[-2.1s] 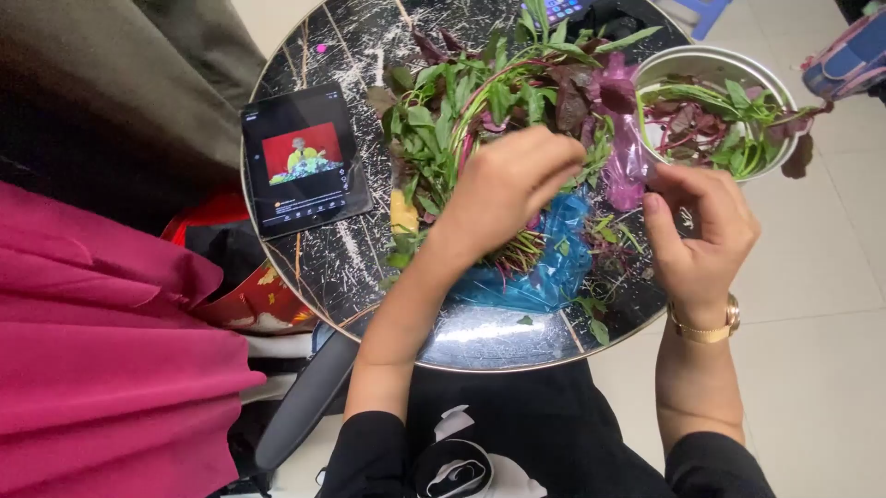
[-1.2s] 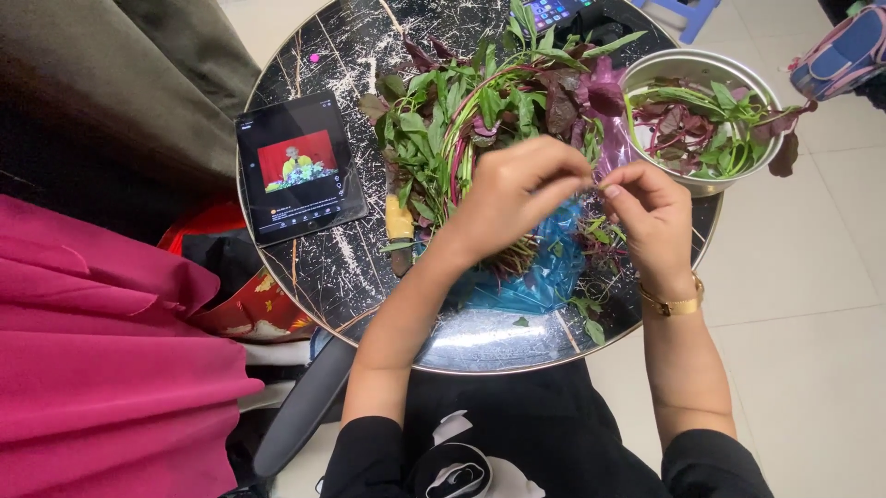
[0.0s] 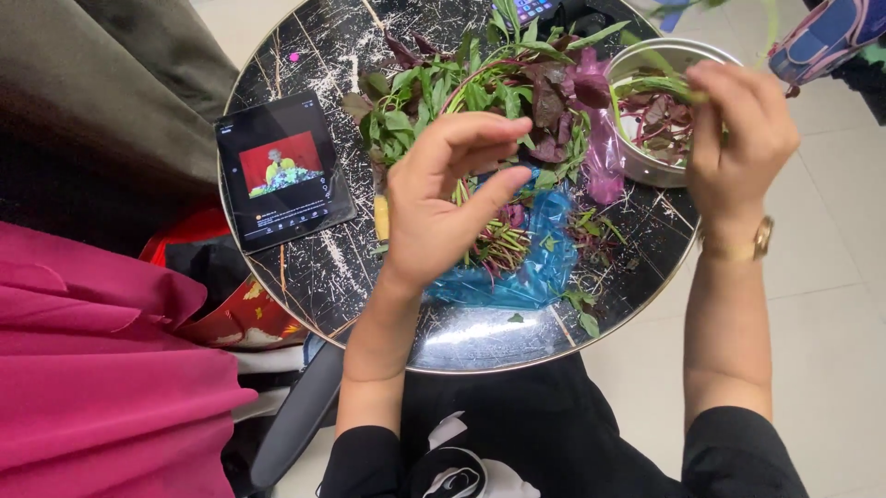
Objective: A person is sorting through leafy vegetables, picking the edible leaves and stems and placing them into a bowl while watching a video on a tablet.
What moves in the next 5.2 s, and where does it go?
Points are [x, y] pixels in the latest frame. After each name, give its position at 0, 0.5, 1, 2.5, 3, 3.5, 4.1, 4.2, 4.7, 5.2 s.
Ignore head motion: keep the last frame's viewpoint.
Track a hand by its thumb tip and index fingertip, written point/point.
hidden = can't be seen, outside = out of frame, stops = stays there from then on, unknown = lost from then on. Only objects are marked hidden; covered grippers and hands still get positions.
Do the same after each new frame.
thin green leafy stem: [699, 91] [674, 85] [704, 105] stops
small wilted leafy sprig: hidden hidden [457, 216] [597, 163] [558, 221] [558, 221] hidden hidden hidden hidden
long thick green leafy stem: hidden hidden hidden hidden hidden hidden [466, 214] [464, 210] [459, 208] [459, 190]
left hand: [524, 172]/[512, 132] [401, 131]/[384, 103] [380, 138]/[366, 112] [566, 179]/[573, 176] [539, 158]/[541, 162] [539, 163]/[541, 167] [500, 156]/[495, 142] [503, 156]/[498, 142] [508, 161]/[503, 148] [523, 178]/[522, 164]
right hand: [707, 85]/[693, 73] [628, 120]/[615, 110] [438, 183]/[465, 171] [595, 169]/[584, 170] [596, 194]/[589, 162] [648, 130]/[634, 122] [472, 229]/[482, 218] [467, 236]/[482, 225] [458, 211]/[474, 197] [465, 225]/[478, 209]

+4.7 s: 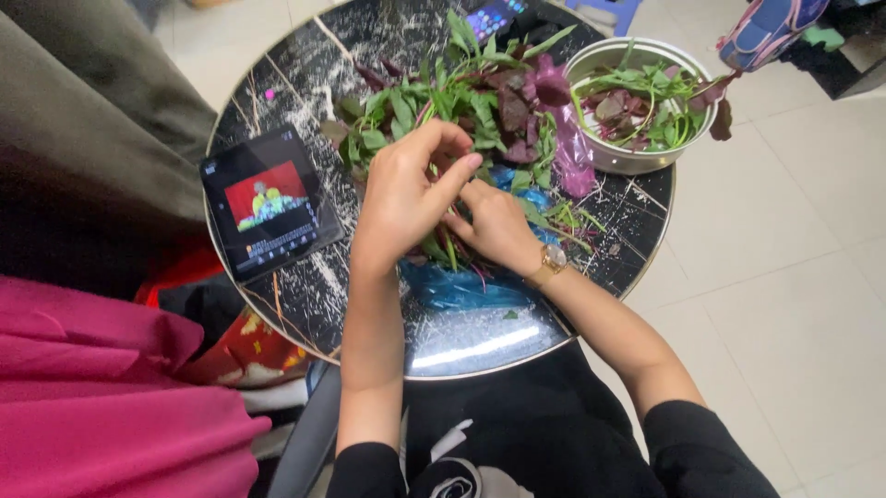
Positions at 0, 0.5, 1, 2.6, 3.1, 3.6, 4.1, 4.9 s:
long thick green leafy stem: [440, 214] [439, 198] [463, 154] [651, 57] [573, 70] [504, 82] [444, 92] [436, 116]
left hand: [476, 158]/[470, 146] [491, 169]/[487, 157] [518, 181]/[514, 169] [450, 155]/[435, 132] [430, 151]/[421, 136] [447, 159]/[439, 128] [499, 135]/[505, 128] [516, 141]/[519, 135]
right hand: [439, 217]/[454, 202] [449, 231]/[460, 215] [513, 203]/[505, 188] [833, 137]/[818, 116] unknown

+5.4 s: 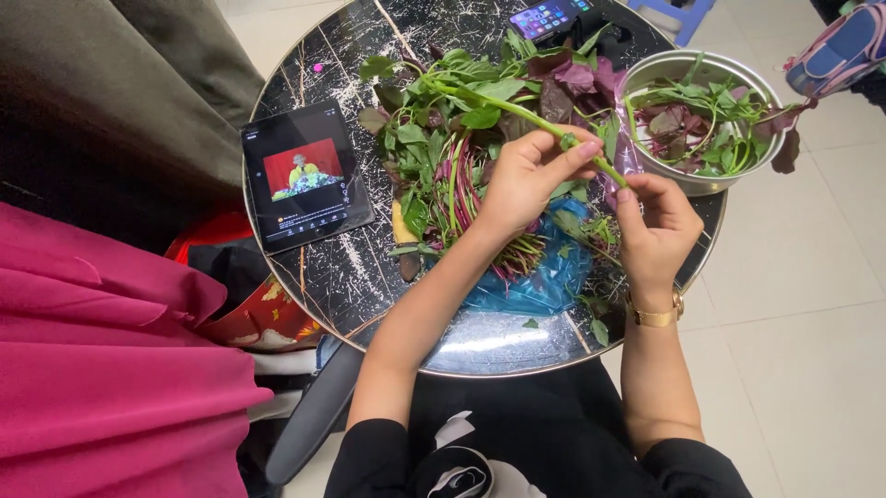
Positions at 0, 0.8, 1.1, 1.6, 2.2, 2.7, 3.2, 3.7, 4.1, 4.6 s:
long thick green leafy stem: [515, 111] [566, 88] [570, 78] [568, 74] [597, 76] [613, 89] [454, 72] [368, 70] [283, 101] [544, 73]
left hand: [591, 143]/[596, 134] [584, 162]/[599, 138] [598, 165]/[615, 141] [596, 160]/[614, 137] [590, 182]/[610, 158] [554, 170]/[582, 143] [358, 230]/[384, 183] [239, 288]/[243, 233] [342, 214]/[341, 178] [588, 167]/[592, 147]
right hand: [621, 184]/[628, 178] [610, 219]/[612, 212] [607, 195]/[609, 187] [615, 186]/[612, 186] [625, 162]/[626, 162] [655, 137]/[653, 133] [654, 180]/[657, 181] [679, 223]/[682, 223] [674, 207]/[678, 204] [608, 203]/[613, 194]

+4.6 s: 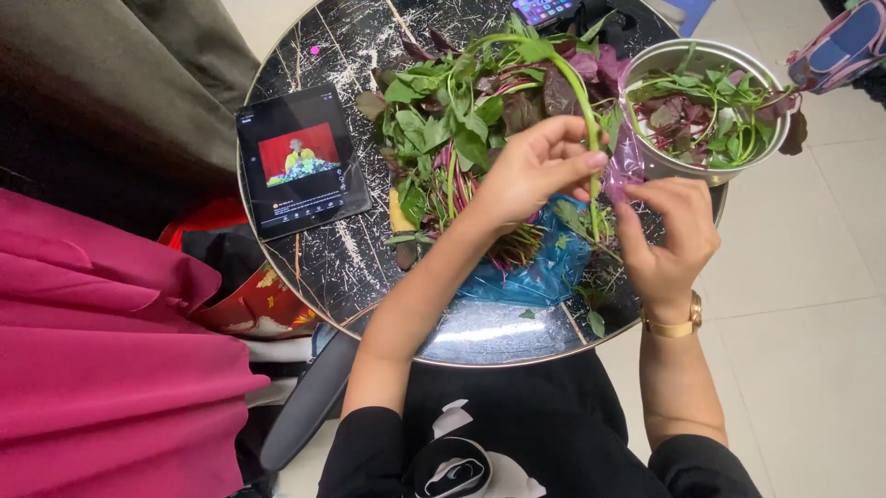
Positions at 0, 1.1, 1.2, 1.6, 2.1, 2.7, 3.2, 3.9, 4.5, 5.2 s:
long thick green leafy stem: [554, 59] [565, 77] [591, 80] [599, 96] [607, 56] [605, 125] [594, 133] [605, 120] [633, 76] [699, 123]
left hand: [597, 158]/[600, 138] [623, 195]/[625, 182] [616, 202]/[623, 186] [491, 194]/[508, 168] [516, 134]/[529, 132] [632, 194]/[630, 188] [641, 194]/[631, 196] [650, 239]/[642, 238] [554, 192]/[582, 198] [622, 273]/[628, 275]
right hand: [615, 196]/[621, 186] [681, 163]/[677, 163] [709, 148]/[704, 147] [774, 159]/[770, 156] [633, 218]/[621, 217] [637, 239]/[638, 227] [655, 243]/[654, 234] [706, 209]/[697, 209] [674, 219]/[670, 224] [611, 184]/[665, 116]

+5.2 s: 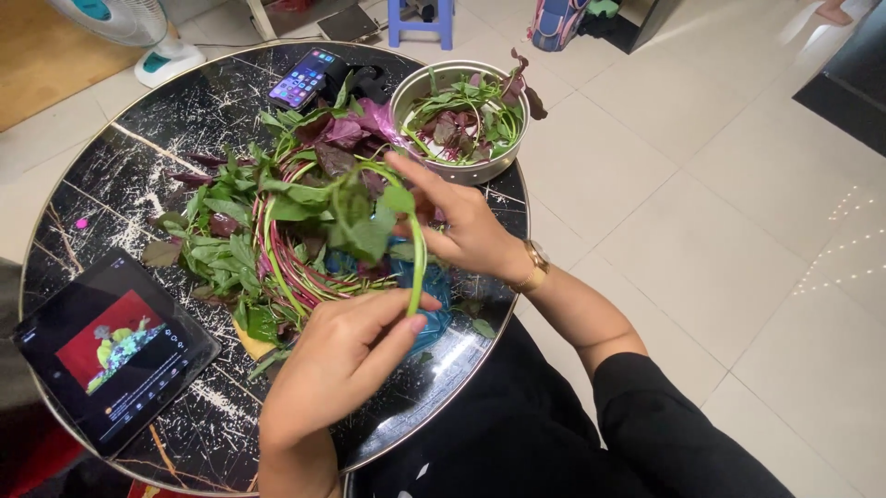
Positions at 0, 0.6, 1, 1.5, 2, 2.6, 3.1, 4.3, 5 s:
long thick green leafy stem: [381, 180] [548, 39] [442, 122] stops
red stem with purple leaves: hidden hidden hidden [306, 282] [316, 269] [348, 228] [354, 234] [302, 219] [88, 248]
left hand: [417, 318]/[432, 310] [394, 319]/[400, 278] [323, 312]/[322, 271] [320, 296]/[310, 253] [333, 286]/[323, 246] [392, 241]/[399, 217] [381, 243]/[396, 236] [350, 224]/[353, 218] outside
right hand: [395, 229]/[393, 161] outside [462, 136]/[425, 143] [345, 304]/[351, 287] [345, 287]/[354, 279] [399, 225]/[390, 224] [425, 235]/[420, 230] [426, 183]/[419, 187] [479, 206]/[466, 203]

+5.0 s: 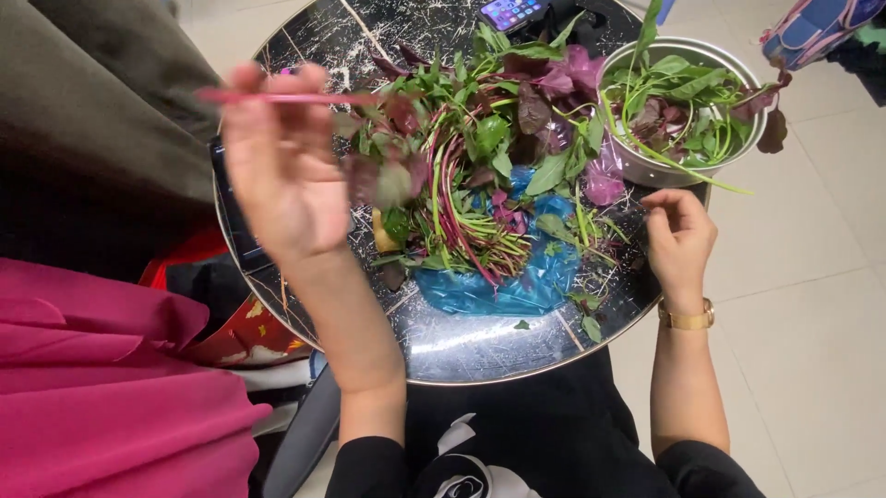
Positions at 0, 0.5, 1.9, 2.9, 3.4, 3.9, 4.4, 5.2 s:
red stem with purple leaves: [346, 101] [544, 215] [594, 210] [637, 187] [677, 167] [728, 75] [654, 132] [654, 132]
short reddish leafy stem: hidden hidden hidden hidden hidden hidden [474, 226] [539, 199]
left hand: [254, 107]/[250, 72] [582, 217]/[598, 211] [603, 228]/[619, 223] unknown
right hand: [659, 211]/[646, 203] [627, 197]/[621, 180] [595, 223]/[586, 225] [608, 221]/[606, 225] [569, 226]/[626, 149] [708, 85]/[681, 57] [483, 226]/[486, 214] [585, 199]/[582, 193]

